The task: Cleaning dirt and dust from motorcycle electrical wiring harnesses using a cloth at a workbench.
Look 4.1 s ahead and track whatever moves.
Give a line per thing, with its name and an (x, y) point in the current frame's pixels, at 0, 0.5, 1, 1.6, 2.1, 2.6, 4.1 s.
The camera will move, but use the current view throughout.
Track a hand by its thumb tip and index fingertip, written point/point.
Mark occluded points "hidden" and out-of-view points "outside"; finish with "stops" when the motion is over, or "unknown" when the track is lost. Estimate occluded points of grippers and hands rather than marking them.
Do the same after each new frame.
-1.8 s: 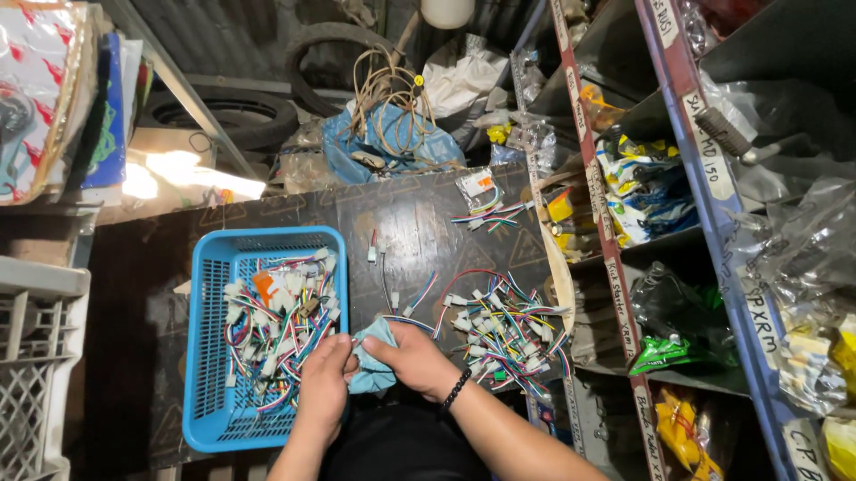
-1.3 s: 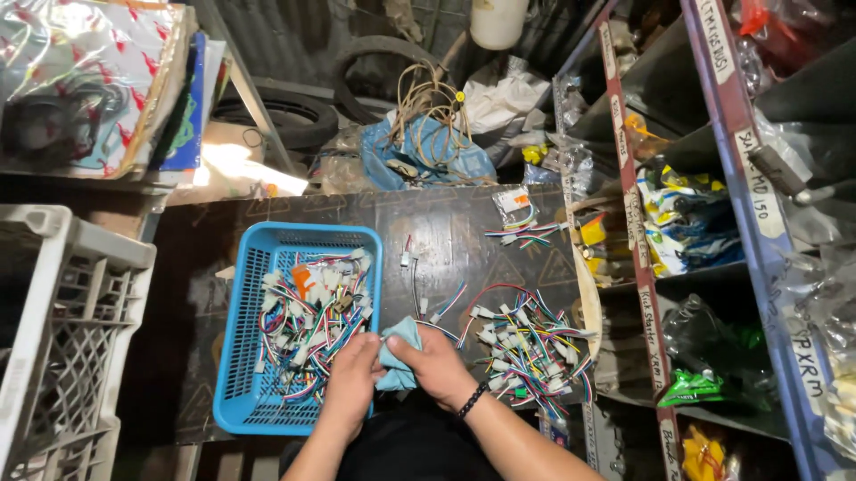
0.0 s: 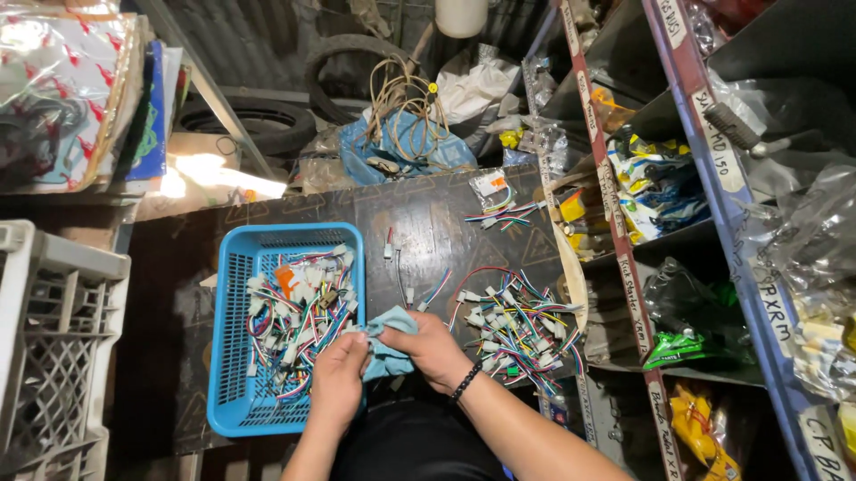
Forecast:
light blue cloth: (388, 342) (390, 324) (407, 298) (396, 304) (417, 293) (407, 299) (380, 314)
looped wiring harness with white plugs: (361, 334) (367, 322) (369, 323) (373, 321) (376, 306) (384, 310) (359, 317)
left hand: (360, 340)/(375, 350) (359, 324)/(374, 338) (349, 319)/(366, 324) (363, 309)/(384, 325) (351, 308)/(367, 298) (367, 300)/(380, 313) (349, 300)/(359, 316)
right hand: (383, 338)/(378, 331) (388, 324)/(379, 309) (423, 281)/(420, 272) (393, 311)/(393, 296) (402, 294)/(409, 296) (384, 281)/(387, 296) (365, 298)/(372, 319)

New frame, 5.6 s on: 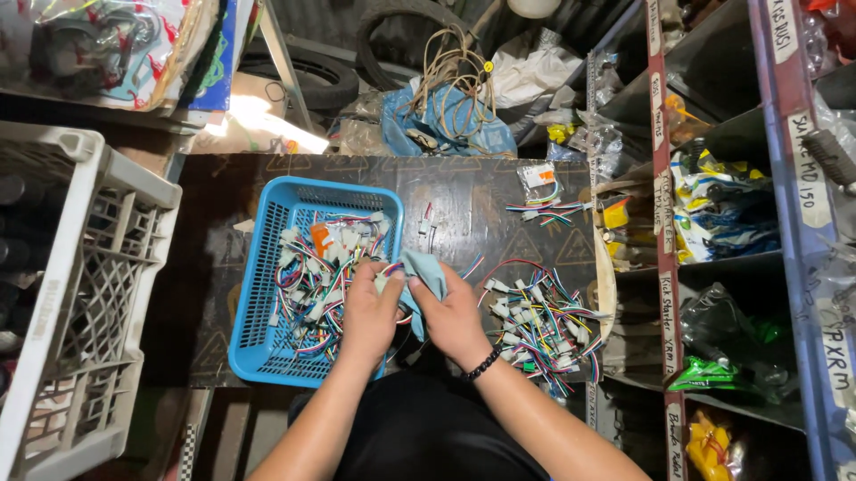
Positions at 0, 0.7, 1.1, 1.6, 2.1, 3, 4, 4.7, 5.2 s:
light blue cloth: (421, 283) (424, 290) (420, 290) (413, 294) (422, 289) (441, 272) (432, 276) stops
looped wiring harness with white plugs: (392, 282) (391, 284) (389, 279) (382, 280) (390, 282) (411, 273) (418, 290) (410, 283) (412, 282)
left hand: (401, 277)/(394, 271) (398, 280)/(390, 269) (393, 268)/(391, 261) (383, 274)/(377, 270) (397, 277)/(389, 267) (408, 287)/(400, 262) (416, 298)/(414, 277) (410, 292)/(406, 268) (408, 295)/(406, 270)
right hand: (408, 280)/(409, 268) (410, 278)/(411, 292) (410, 270)/(407, 288) (395, 281)/(398, 295) (403, 277)/(409, 286) (461, 256)/(450, 256) (433, 280)/(430, 255) (424, 270)/(417, 243) (414, 273)/(424, 251)

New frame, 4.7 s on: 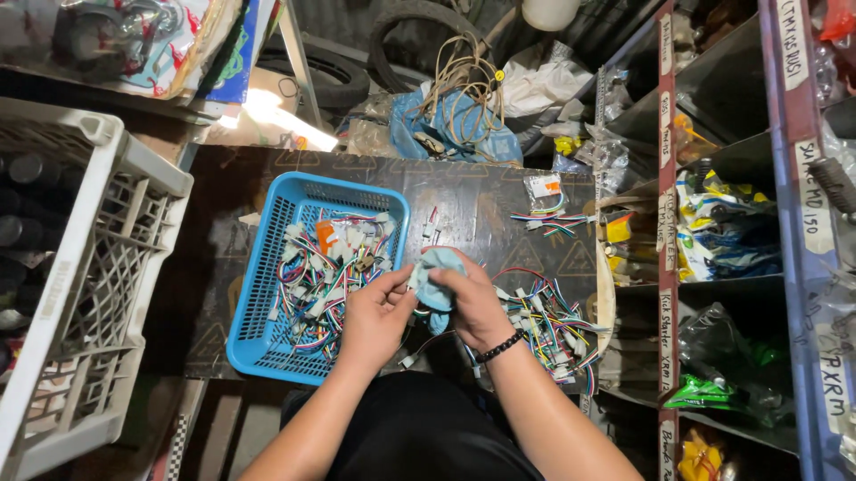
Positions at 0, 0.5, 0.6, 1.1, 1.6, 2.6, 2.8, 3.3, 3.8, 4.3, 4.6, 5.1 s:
light blue cloth: (436, 283) (435, 280) (439, 280) (436, 279) (431, 283) (414, 315) (421, 295) (402, 295) (422, 286) (393, 288) (391, 299) (439, 288)
looped wiring harness with white plugs: (416, 286) (419, 285) (419, 287) (419, 290) (416, 295) (393, 293) (414, 309) (386, 279) (409, 297) (357, 277) (338, 251) (306, 207)
left hand: (415, 296)/(413, 271) (413, 298)/(412, 273) (411, 292)/(407, 270) (409, 280)/(417, 282) (405, 286)/(423, 303) (365, 274)/(387, 286) (394, 278)/(410, 295) (338, 265)/(368, 273) (378, 276)/(394, 288) (350, 276)/(339, 266) (363, 278)/(361, 272) (416, 284)/(418, 276)
right hand: (431, 274)/(425, 247) (420, 276)/(431, 255) (432, 270)/(434, 259) (429, 270)/(430, 265) (423, 280)/(424, 271) (422, 288)/(418, 302) (430, 274)/(423, 278) (416, 279)/(407, 291) (440, 265)/(431, 263) (405, 278)/(398, 282) (409, 285)/(397, 277) (428, 283)/(434, 274)

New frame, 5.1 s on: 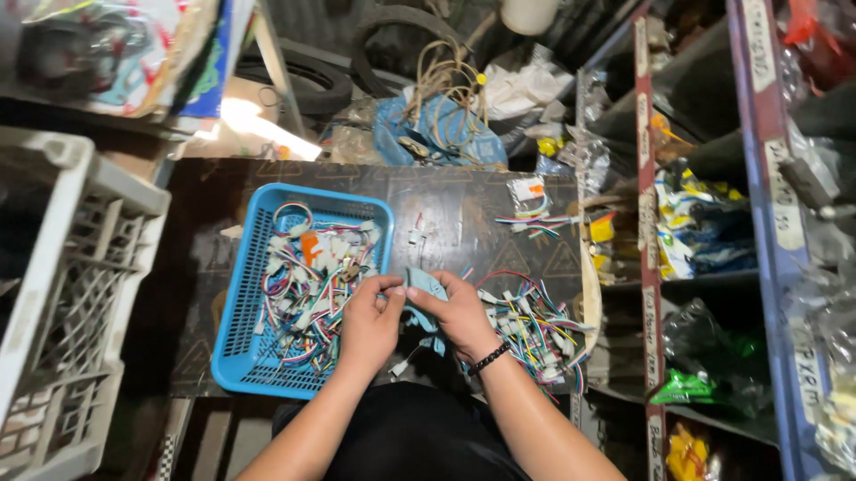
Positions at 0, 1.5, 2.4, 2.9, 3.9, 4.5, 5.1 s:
light blue cloth: (424, 297) (564, 233) (559, 246) (512, 278) (412, 326) (406, 342) (400, 339)
multicolored wiring harness with white connector: (535, 226) (559, 202) (561, 212) (501, 243) (396, 312) (391, 314) (396, 300)
branched wiring harness with white connectors: hidden hidden (531, 203) (527, 217) (495, 251) stops
left hand: (400, 293)/(402, 285) (566, 219)/(566, 212) (563, 216)/(562, 213) (497, 248)/(495, 248) (396, 316)/(399, 315) (389, 325)/(395, 322) (386, 329)/(389, 324)
right hand: (412, 292)/(419, 282) (576, 214)/(577, 216) (566, 219)/(563, 223) (510, 256)/(505, 251) (426, 317)/(411, 296) (407, 297)/(404, 312) (401, 297)/(398, 309)

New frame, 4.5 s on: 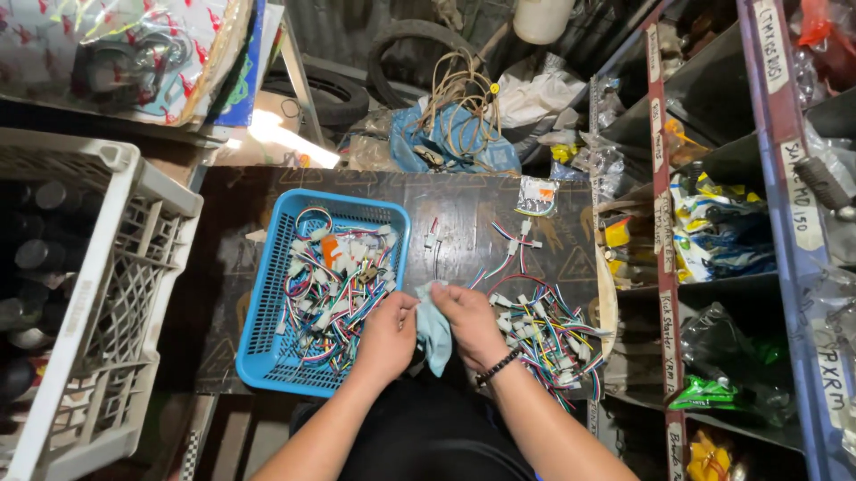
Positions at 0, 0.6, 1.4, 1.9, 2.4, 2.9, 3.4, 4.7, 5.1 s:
light blue cloth: (432, 330) (427, 327) (433, 322) (428, 322) (428, 316) (442, 304) stops
multicolored wiring harness with white connector: (419, 302) (424, 288) hidden hidden hidden (421, 284) (443, 272) (432, 290) (433, 295)
left hand: (416, 313)/(421, 311) (414, 316)/(416, 312) (414, 302)/(426, 310) (413, 302)/(426, 305) (420, 302)/(428, 314) (409, 295)/(425, 306) (423, 300)/(437, 320) (426, 307)/(435, 317) (427, 307)/(434, 311)
right hand: (433, 287)/(430, 301) (428, 286)/(425, 298) (437, 282)/(429, 283) (430, 284)/(425, 285) (430, 288)/(422, 288) (448, 274)/(443, 280) (437, 276)/(435, 295) (442, 281)/(439, 283) (444, 275)/(441, 289)

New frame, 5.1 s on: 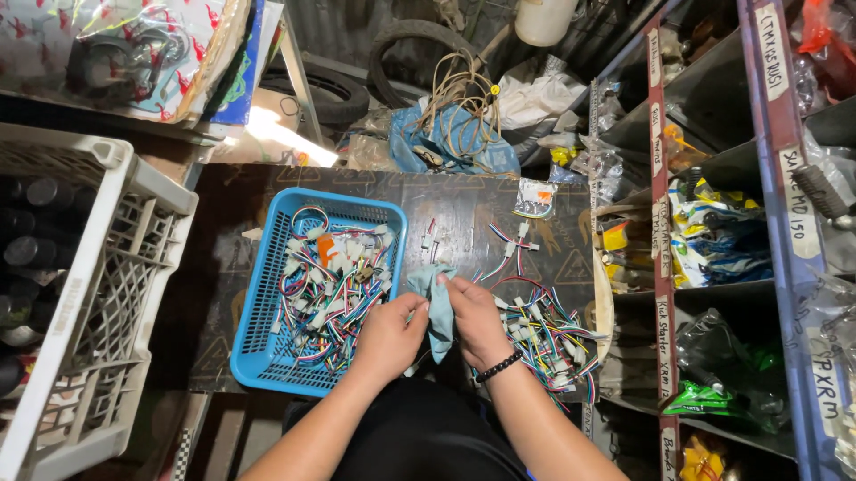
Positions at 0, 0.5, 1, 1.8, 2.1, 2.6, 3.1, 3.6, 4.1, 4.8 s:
light blue cloth: (436, 309) (428, 308) (431, 309) (446, 306) (453, 303) (451, 305) (431, 324) (413, 305) (425, 301) (524, 299)
multicolored wiring harness with white connector: (428, 297) (429, 285) (434, 282) (439, 293) (438, 301) (438, 302) (429, 294) (386, 285) (352, 287) (352, 287)
left hand: (422, 309)/(429, 313) (418, 310)/(424, 316) (420, 307)/(425, 311) (434, 303)/(441, 315) (434, 311)/(438, 323) (430, 315)/(433, 326) (420, 310)/(423, 321) (417, 335)/(406, 353) (422, 325)/(414, 327) (511, 281)/(506, 277)
right hand: (440, 277)/(436, 291) (428, 285)/(430, 298) (424, 284)/(430, 298) (445, 273)/(447, 288) (462, 266)/(462, 278) (457, 271)/(458, 279) (424, 288)/(424, 297) (399, 283)/(401, 282) (428, 276)/(426, 282) (529, 271)/(526, 276)

